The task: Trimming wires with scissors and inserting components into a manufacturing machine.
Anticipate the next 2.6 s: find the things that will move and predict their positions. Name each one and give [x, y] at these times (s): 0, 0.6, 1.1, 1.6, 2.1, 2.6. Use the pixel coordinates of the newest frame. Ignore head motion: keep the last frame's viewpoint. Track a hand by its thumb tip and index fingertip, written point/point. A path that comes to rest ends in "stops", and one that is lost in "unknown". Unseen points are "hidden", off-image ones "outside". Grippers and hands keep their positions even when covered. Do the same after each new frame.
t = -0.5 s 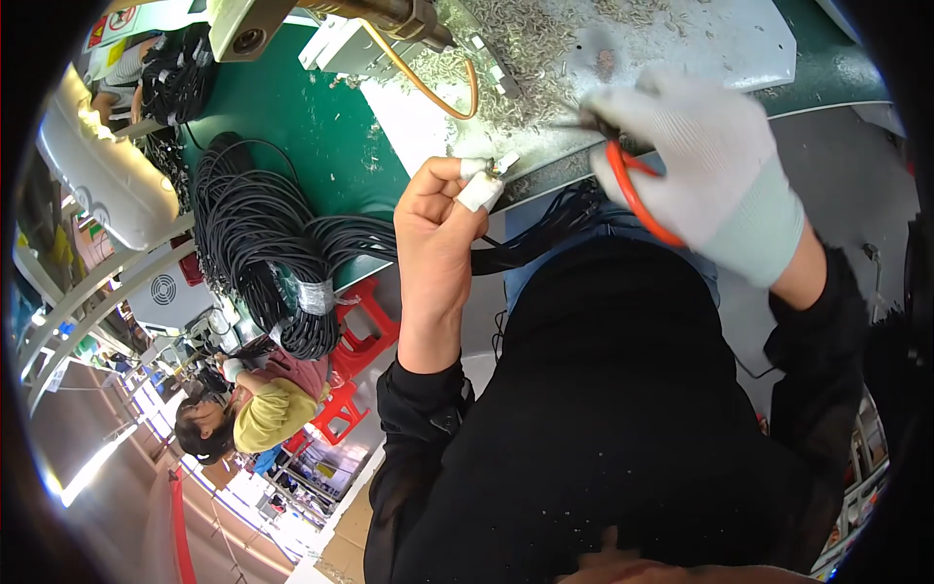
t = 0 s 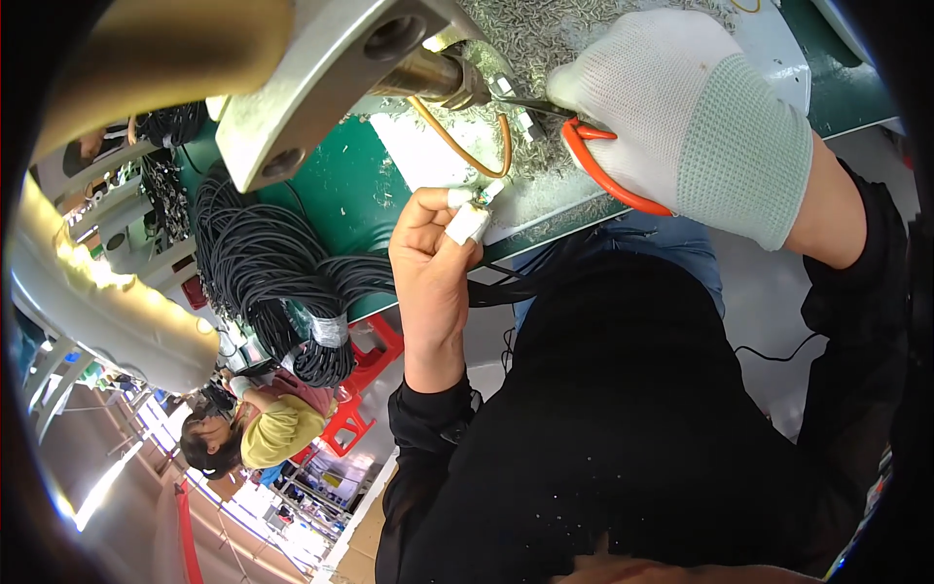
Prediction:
orange-handled scissors: [578, 139] [571, 78] [562, 64] [560, 69] [560, 76] [696, 57]
black cable with connector: [499, 269] [503, 210] [498, 201] [506, 207] [502, 212] hidden
left hand: [472, 218]/[465, 201] [473, 124]/[471, 112] [492, 118]/[482, 107] [472, 123]/[477, 123] [483, 123]/[475, 111] [600, 363]/[598, 305]
right hand: [599, 119]/[618, 110] [523, 94]/[569, 117] [512, 76]/[555, 101] [524, 98]/[550, 93] [521, 93]/[563, 117] [683, 84]/[679, 24]

